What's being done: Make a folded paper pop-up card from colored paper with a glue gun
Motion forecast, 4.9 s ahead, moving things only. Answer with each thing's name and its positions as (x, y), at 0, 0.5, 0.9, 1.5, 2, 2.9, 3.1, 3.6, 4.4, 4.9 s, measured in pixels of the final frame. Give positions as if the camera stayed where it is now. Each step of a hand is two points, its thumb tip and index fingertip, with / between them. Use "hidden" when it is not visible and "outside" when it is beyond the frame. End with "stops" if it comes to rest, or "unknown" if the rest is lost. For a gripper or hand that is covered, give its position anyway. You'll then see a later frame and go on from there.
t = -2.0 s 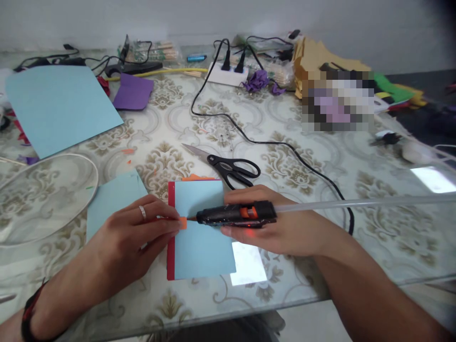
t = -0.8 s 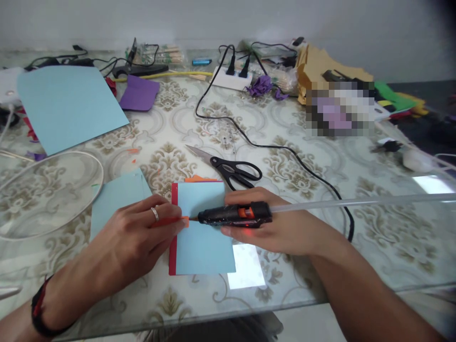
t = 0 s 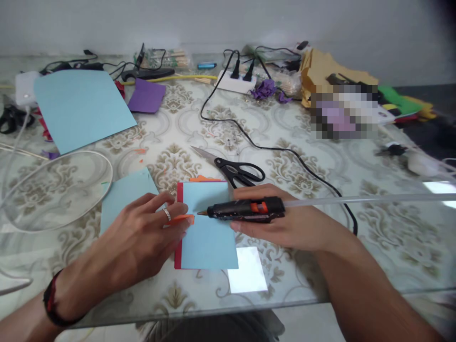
black hot glue gun: (248, 210) (239, 214) (238, 215) (242, 214) (255, 209) (302, 167) stops
light blue folded card with red spine: (207, 228) (207, 228) (207, 228) (207, 228) (207, 228) (207, 228) (202, 212) (217, 188) (217, 218) (206, 214)
orange paper strip: (180, 219) (183, 220) (184, 220) (184, 220) (183, 221) (178, 219) (165, 207) (151, 193) (95, 250) (86, 250)
left hand: (183, 226)/(190, 226) (184, 226)/(194, 227) (185, 223)/(195, 227) (184, 223)/(193, 225) (184, 221)/(195, 223) (178, 209)/(168, 193) (178, 207)/(162, 186) (161, 207)/(138, 149) (178, 242)/(179, 224) (180, 240)/(182, 221)
right hand: (228, 223)/(242, 227) (225, 230)/(222, 217) (225, 229)/(224, 215) (225, 228)/(231, 227) (230, 231)/(233, 219) (235, 202)/(246, 209) (204, 211)/(226, 184) (208, 204)/(210, 175) (186, 244)/(181, 214) (181, 254)/(176, 220)

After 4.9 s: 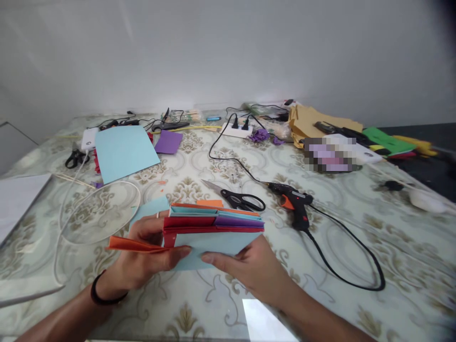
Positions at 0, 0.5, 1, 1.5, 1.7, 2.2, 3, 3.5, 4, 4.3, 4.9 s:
light blue folded card with red spine: (214, 231) (223, 230) (224, 217) (231, 204) (233, 201) (238, 199) (221, 211) (208, 226) (208, 227) (207, 227) (201, 225)
orange paper strip: (139, 246) (143, 247) (165, 223) (190, 191) (193, 189) (190, 192) (180, 202) (157, 227) (163, 222) (163, 220) (158, 224)
left hand: (196, 247)/(197, 236) (196, 258)/(193, 248) (189, 243)/(193, 216) (160, 200)/(161, 205) (142, 187)/(137, 206) (164, 198)/(160, 205) (188, 228)/(190, 198) (194, 231)/(191, 233) (195, 227)/(192, 230) (195, 228)/(192, 231) (193, 224)/(188, 228)
right hand: (196, 259)/(193, 235) (200, 249)/(199, 227) (209, 232)/(214, 219) (224, 207)/(229, 197) (226, 206)/(231, 197) (230, 207)/(235, 195) (216, 217)/(222, 201) (200, 238)/(209, 216) (204, 232)/(210, 205) (204, 231)/(211, 203) (211, 226)/(228, 201)

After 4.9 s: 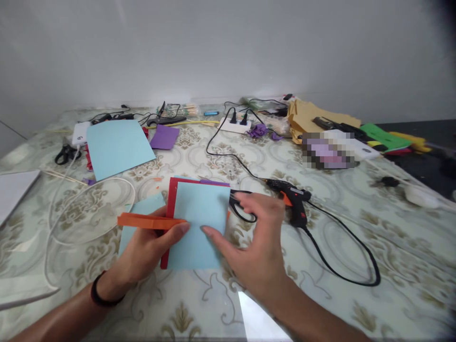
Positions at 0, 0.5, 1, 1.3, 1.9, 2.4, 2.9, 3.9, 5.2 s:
light blue folded card with red spine: (197, 223) (205, 221) (209, 221) (208, 222) (208, 227) (207, 229) (208, 226) (197, 220) (185, 213)
orange paper strip: (152, 222) (161, 225) (166, 226) (165, 227) (165, 237) (165, 232) (169, 235) (159, 213) (141, 209)
left hand: (189, 222)/(184, 226) (195, 228)/(191, 230) (196, 237)/(193, 235) (194, 242)/(194, 235) (201, 261)/(203, 231) (200, 256)/(194, 239) (203, 256)/(200, 238) (187, 216)/(188, 226) (178, 208)/(170, 223)
right hand: (207, 224)/(225, 198) (203, 231)/(200, 228) (206, 230)/(199, 231) (201, 237)/(196, 236) (201, 249)/(197, 265) (213, 243)/(207, 257) (218, 249)/(213, 265) (184, 256)/(192, 219) (189, 252)/(180, 237)

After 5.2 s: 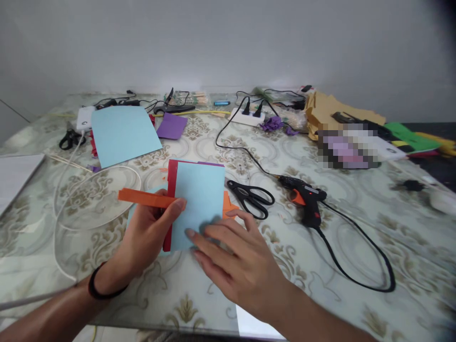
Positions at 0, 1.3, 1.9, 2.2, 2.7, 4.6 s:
light blue folded card with red spine: (195, 205) (204, 215) (204, 210) (220, 216) (227, 215) (213, 228)
orange paper strip: (148, 199) (161, 205) (158, 196) (172, 201) (174, 207) hidden
left hand: (188, 200)/(178, 214) (197, 210)/(187, 226) (189, 203)/(185, 221) (186, 199)/(178, 192) (190, 205)/(176, 216) unknown
right hand: (198, 246)/(188, 230) (201, 246)/(194, 218) (229, 210)/(231, 199) (220, 218)/(216, 206) (227, 213)/(223, 204) (217, 238)/(213, 234)

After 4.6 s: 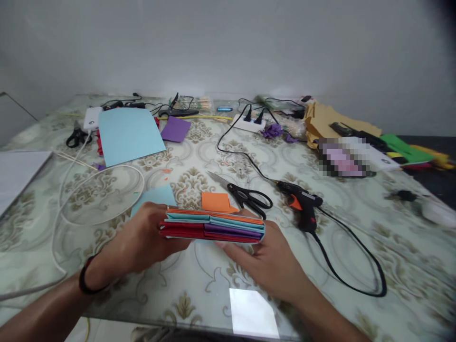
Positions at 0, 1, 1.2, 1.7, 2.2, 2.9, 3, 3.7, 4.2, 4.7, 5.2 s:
black hot glue gun: (302, 200) (302, 200) (302, 200) (302, 200) (302, 200) (302, 200) (302, 200) (302, 200) (302, 200) (305, 197) (365, 219)
light blue folded card with red spine: (214, 228) (223, 221) (235, 206) (250, 193) (242, 198) (228, 213) (209, 242) (198, 273) (200, 267) (194, 260) (196, 261)
orange paper strip: hidden (182, 217) (186, 199) (202, 180) (199, 182) (199, 176) (181, 201) (174, 232) (218, 215) (220, 221) (223, 221)
right hand: (217, 238)/(214, 233) (224, 213)/(222, 207) (230, 211)/(230, 201) (246, 199)/(246, 185) (243, 198)/(242, 185) (247, 215)/(237, 206) (229, 253)/(222, 229) (233, 302)/(222, 250) (232, 282)/(209, 269) (299, 207)/(305, 213) (334, 240)/(324, 229)

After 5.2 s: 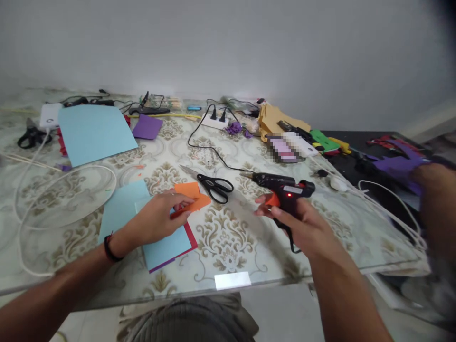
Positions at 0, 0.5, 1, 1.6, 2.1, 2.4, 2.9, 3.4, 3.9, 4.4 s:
black hot glue gun: (281, 188) (225, 238) (218, 232) (221, 232) (226, 229) (230, 228) (230, 228) (233, 227) (235, 225) (236, 225)
right hand: (267, 206)/(264, 201) (210, 238)/(220, 251) (207, 231)/(219, 243) (215, 234)/(224, 245) (220, 231)/(228, 241) (220, 228)/(229, 240) (220, 226)/(230, 240) (224, 228)/(231, 238) (222, 224)/(234, 237) (224, 224)/(229, 232)

